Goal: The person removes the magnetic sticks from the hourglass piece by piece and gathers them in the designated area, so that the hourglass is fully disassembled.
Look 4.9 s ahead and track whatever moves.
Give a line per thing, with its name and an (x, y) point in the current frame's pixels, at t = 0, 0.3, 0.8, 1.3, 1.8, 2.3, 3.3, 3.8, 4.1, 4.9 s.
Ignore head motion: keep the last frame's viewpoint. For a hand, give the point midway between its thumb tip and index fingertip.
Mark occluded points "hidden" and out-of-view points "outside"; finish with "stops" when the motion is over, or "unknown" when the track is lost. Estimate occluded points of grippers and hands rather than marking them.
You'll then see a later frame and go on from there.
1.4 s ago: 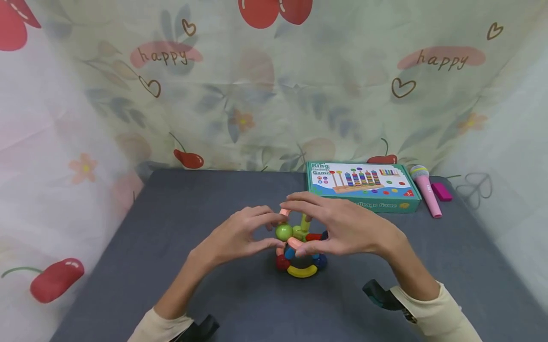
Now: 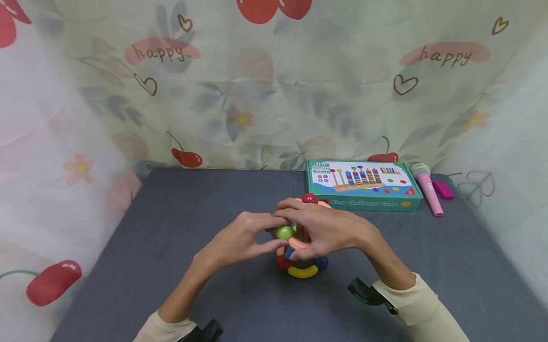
green magnetic ball: (284, 233) (284, 233) (282, 233) (278, 231) (277, 231) (272, 231) (182, 190) (166, 179) stops
curved pink magnetic stick: (298, 244) (298, 244) (298, 243) (300, 239) (302, 236) (304, 236) (302, 236) (304, 230) stops
left hand: (288, 235) (288, 237) (286, 233) (282, 231) (280, 231) (274, 231) (188, 189) (168, 180) (169, 178) (265, 185)
right hand: (281, 236) (283, 236) (284, 238) (288, 238) (290, 236) (292, 240) (292, 240) (293, 239) (294, 238) (288, 237)

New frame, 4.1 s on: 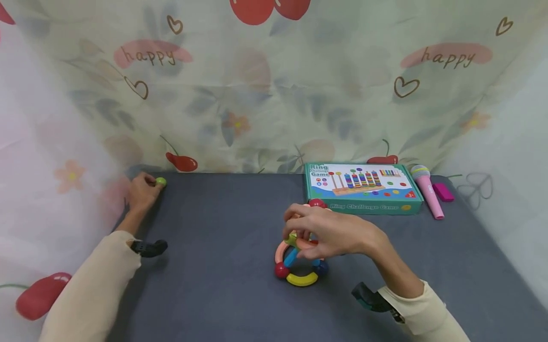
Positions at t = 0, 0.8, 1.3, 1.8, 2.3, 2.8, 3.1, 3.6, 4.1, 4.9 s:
red magnetic ball: (317, 204) (318, 207) (314, 219) (311, 228) (309, 230) (301, 209) (291, 202) (285, 205) (300, 212) (304, 218)
curved pink magnetic stick: hidden hidden hidden (325, 223) (324, 220) (310, 203) (301, 192) (296, 185) (291, 197) (275, 216)
curved pink magnetic stick: hidden hidden hidden (322, 246) (322, 246) (309, 221) (304, 214) (303, 225) (301, 239) (300, 248)
curved pink magnetic stick: (306, 245) (307, 251) (347, 289) stops
short green magnetic stick: hidden hidden hidden (319, 221) (314, 223) (297, 200) (280, 191) (291, 209) (315, 196) (319, 192)
left hand: (163, 182) (262, 191) (297, 202) (302, 216) (311, 225) (301, 208) (291, 199) (289, 205) (297, 212) (269, 217)
right hand: (293, 249) (288, 248) (287, 226) (326, 224) (312, 226) (310, 205) (306, 203) (297, 211) (300, 213) (301, 213)

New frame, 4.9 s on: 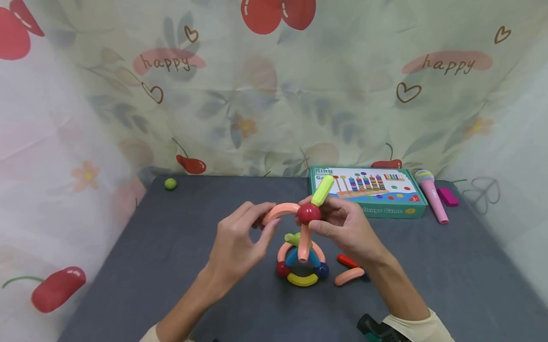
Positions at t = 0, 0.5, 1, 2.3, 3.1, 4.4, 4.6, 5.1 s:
red magnetic ball: (308, 215) (315, 210) (296, 215) (310, 217) (325, 204) (309, 210) (308, 210) (307, 214)
curved pink magnetic stick: (281, 210) (175, 203) (152, 224) (144, 223) stops
curved pink magnetic stick: (304, 242) (310, 238) (294, 245) (287, 228) (198, 215) (152, 221) (152, 221) (148, 225)
short green magnetic stick: (323, 190) (329, 186) (310, 189) (325, 198) (339, 183) (320, 188) (320, 189) (315, 190)
left hand: (274, 214) (177, 209) (156, 227) (291, 235) (202, 219) (153, 221) (154, 220) (209, 193)
right hand: (305, 210) (309, 208) (291, 212) (308, 212) (326, 194) (306, 204) stops

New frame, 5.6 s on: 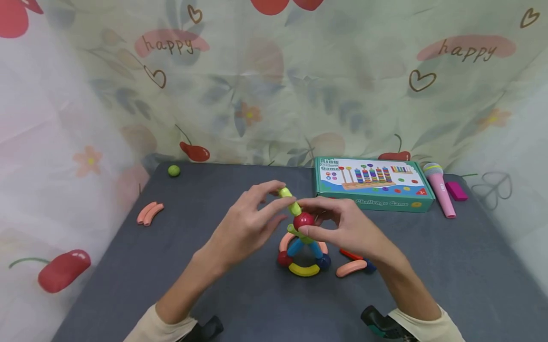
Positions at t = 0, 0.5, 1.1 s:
red magnetic ball: (304, 222) (270, 209) (194, 157)
short green magnetic stick: (290, 201) (247, 212) (157, 235)
left hand: (289, 210) (246, 214) (162, 238)
right hand: (298, 215) (264, 210) (199, 166)

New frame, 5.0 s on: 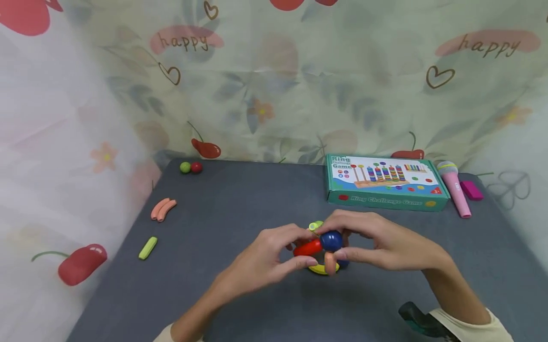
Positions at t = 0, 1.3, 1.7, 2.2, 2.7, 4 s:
blue magnetic ball: (331, 241) (300, 221) (297, 220) (289, 221) (281, 218) (266, 184)
curved pink magnetic stick: (330, 263) (300, 245) (298, 246) (290, 246) (288, 244) (230, 226)
short red magnetic stick: (307, 249) (168, 238) (157, 245) (153, 240) hidden (152, 246)
left hand: (314, 247) (176, 238) (162, 246) (156, 241) (210, 216) (225, 234)
right hand: (327, 245) (290, 224) (288, 224) (281, 222) (279, 221) (260, 188)

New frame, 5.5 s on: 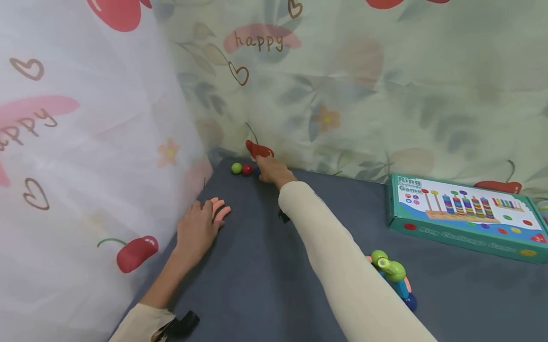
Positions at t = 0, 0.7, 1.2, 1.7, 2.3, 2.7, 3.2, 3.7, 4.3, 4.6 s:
short green magnetic stick: (388, 266) (388, 266) (388, 266) (388, 266) (388, 266) (392, 259) (393, 259) (389, 258) (312, 259) (237, 253)
left hand: (220, 214) (218, 212) (252, 214) (382, 271) (386, 270) (396, 266) (399, 263) (396, 262) (313, 269) (245, 256)
right hand: (260, 172) (258, 171) (290, 160) (393, 256) (395, 270) (410, 292) (407, 295) (408, 295) (404, 294) (403, 294)

